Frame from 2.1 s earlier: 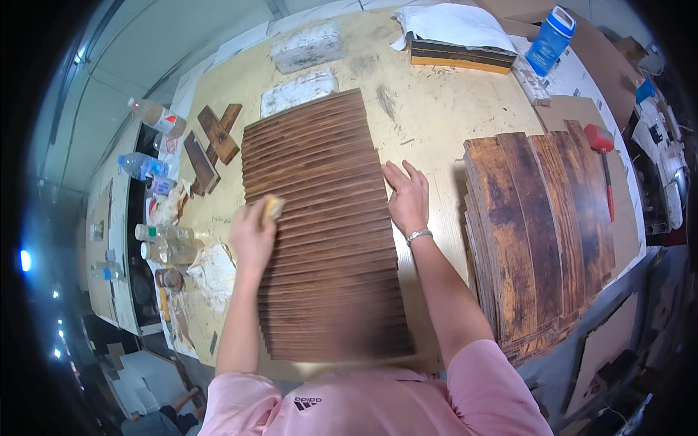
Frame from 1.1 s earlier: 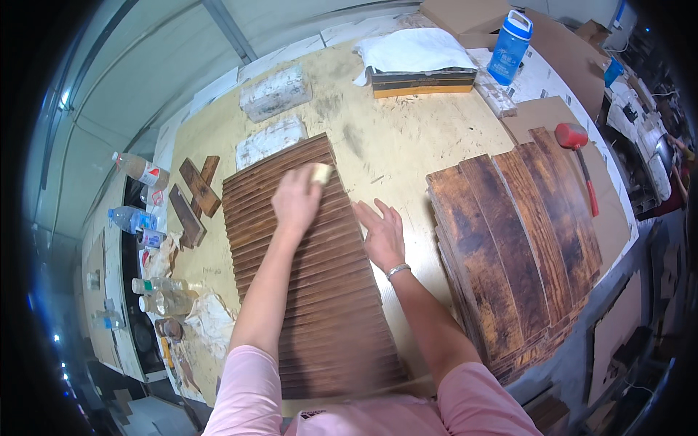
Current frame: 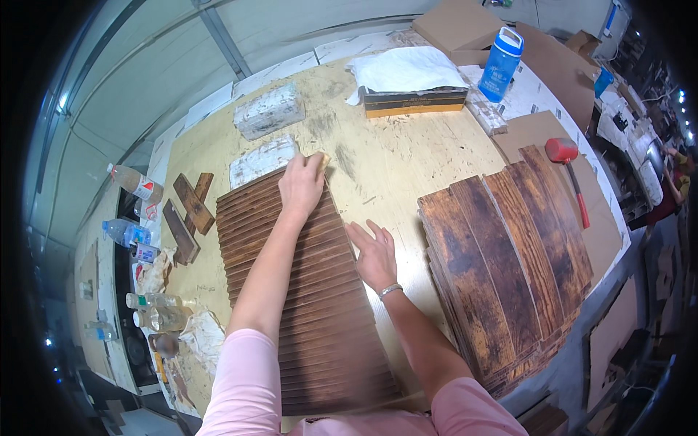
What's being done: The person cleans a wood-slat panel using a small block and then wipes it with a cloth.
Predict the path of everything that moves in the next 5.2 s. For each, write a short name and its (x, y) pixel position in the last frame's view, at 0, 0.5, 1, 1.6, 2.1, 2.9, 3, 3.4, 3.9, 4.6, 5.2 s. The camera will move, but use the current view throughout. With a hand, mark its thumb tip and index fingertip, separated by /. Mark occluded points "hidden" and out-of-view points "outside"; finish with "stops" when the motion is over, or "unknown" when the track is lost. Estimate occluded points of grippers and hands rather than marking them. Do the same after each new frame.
small yellow block: (322, 162) (287, 161) (295, 161) (312, 165) (210, 210) (337, 185) (298, 196) (264, 194) (241, 203) (263, 204) (281, 220)
left hand: (312, 168)/(310, 155) (283, 172)/(283, 159) (288, 171)/(287, 160) (314, 173)/(308, 162) (219, 210)/(214, 200) (321, 195)/(319, 179) (291, 207)/(289, 191) (266, 201)/(257, 189) (250, 208)/(243, 198) (252, 216)/(250, 201) (273, 233)/(272, 216)

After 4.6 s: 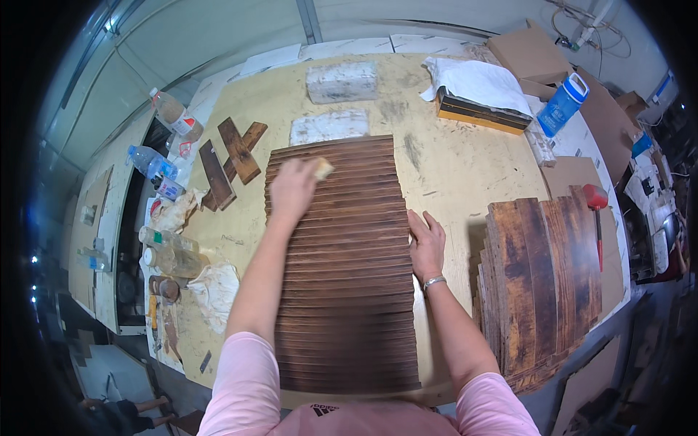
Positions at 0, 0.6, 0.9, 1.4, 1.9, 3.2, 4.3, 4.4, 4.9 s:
small yellow block: (321, 169) (338, 189) (321, 177) (378, 170) (233, 200) (243, 217) (317, 213) (300, 213) (318, 222)
left hand: (305, 177)/(307, 162) (326, 200)/(330, 183) (323, 185)/(319, 174) (371, 182)/(374, 168) (247, 205)/(240, 190) (249, 221)/(239, 207) (300, 216)/(312, 207) (285, 218)/(296, 208) (300, 225)/(312, 214)

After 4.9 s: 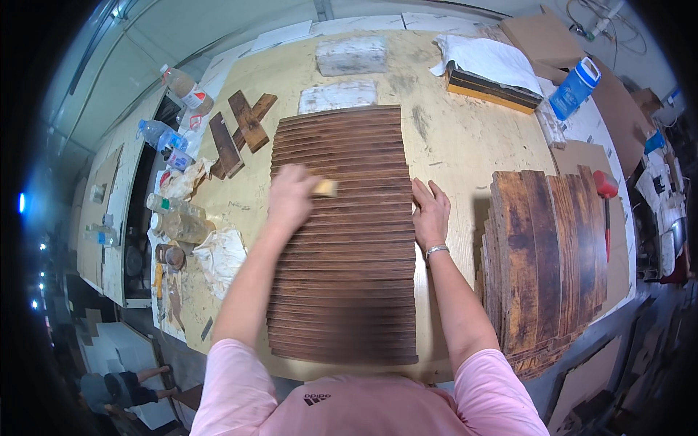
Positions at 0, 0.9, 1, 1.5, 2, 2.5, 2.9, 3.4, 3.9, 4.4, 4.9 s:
small yellow block: (323, 187) (288, 198) (241, 209) (242, 213) (252, 202) (330, 188) (408, 203) (346, 205) (404, 226) (367, 221) (377, 236)
left hand: (305, 190)/(317, 180) (278, 205)/(284, 192) (242, 212)/(244, 198) (242, 217)/(243, 205) (254, 211)/(250, 200) (334, 197)/(323, 192) (407, 212)/(395, 199) (349, 217)/(343, 207) (389, 232)/(389, 217) (358, 229)/(363, 213) (369, 287)/(362, 283)
right hand: (421, 205)/(411, 180) (421, 204)/(413, 180) (420, 204)/(413, 180) (421, 204)/(413, 181) (434, 221)/(427, 201) (423, 237)/(412, 214) (421, 239)/(411, 216) (418, 237)/(408, 213) stops

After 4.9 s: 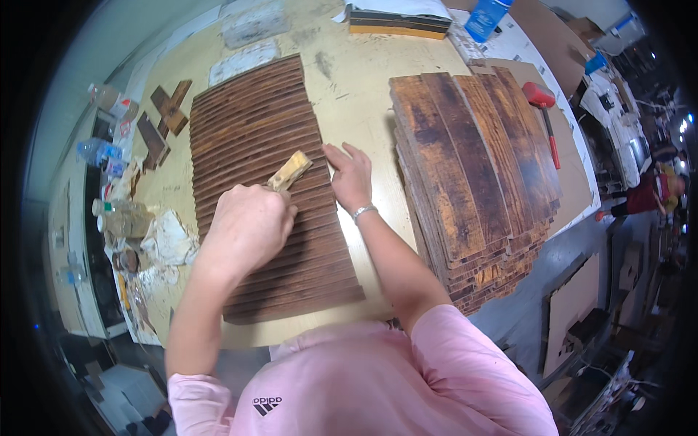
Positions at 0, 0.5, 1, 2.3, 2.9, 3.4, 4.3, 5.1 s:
small yellow block: (289, 171) (289, 171) (289, 171) (289, 171) (289, 171) (289, 171) (289, 171) (262, 172)
left hand: (280, 214)/(274, 214) (366, 388)/(340, 378) (371, 408)/(348, 401) (365, 427)/(353, 422) (364, 424)/(356, 421) (356, 422)/(351, 418) (247, 208)/(242, 199) (256, 179)/(264, 163)

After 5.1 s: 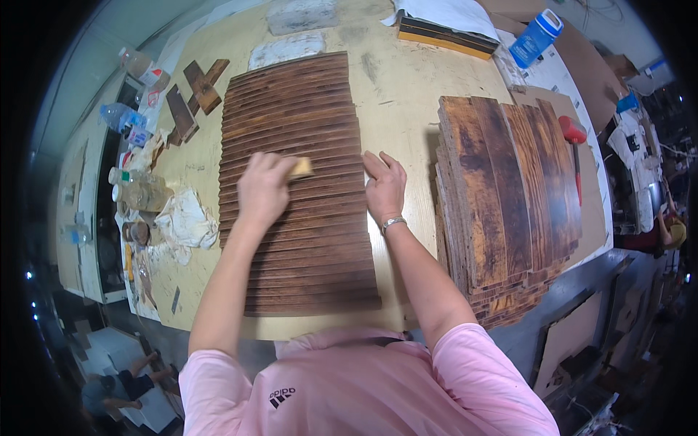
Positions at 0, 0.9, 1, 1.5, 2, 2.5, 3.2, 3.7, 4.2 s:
small yellow block: (297, 168) (247, 186) (239, 196) (236, 180) (270, 176) (351, 177) (188, 210) (218, 194) (277, 182)
left hand: (289, 173)/(300, 159) (246, 196)/(241, 177) (239, 206)/(232, 189) (239, 191)/(230, 174) (267, 191)/(268, 173) (333, 184)/(345, 171) (189, 219)/(189, 202) (211, 209)/(214, 193) (257, 191)/(260, 174)
right hand: (375, 179)/(363, 158) (366, 145)/(370, 130) (361, 134)/(365, 124) (370, 143)/(366, 133) (361, 161)/(365, 146) (374, 188)/(363, 164) (378, 185)/(366, 163) stops

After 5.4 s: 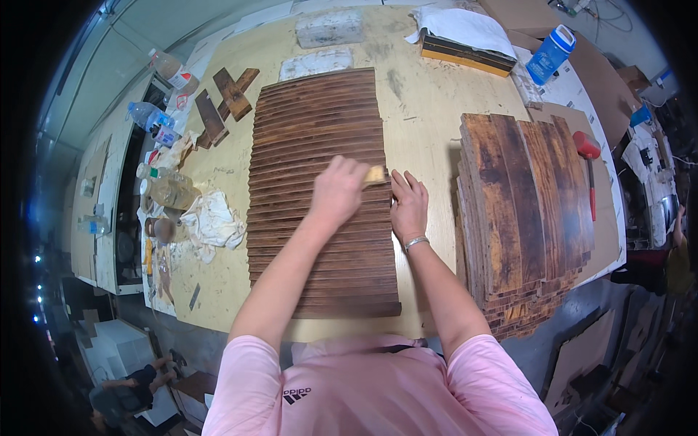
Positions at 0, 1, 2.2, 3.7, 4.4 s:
small yellow block: (372, 175) (326, 181) (289, 204) (378, 199) (255, 208)
left hand: (359, 181)/(366, 170) (310, 187)/(316, 174) (280, 208)/(290, 195) (361, 203)/(388, 193) (241, 216)/(255, 200)

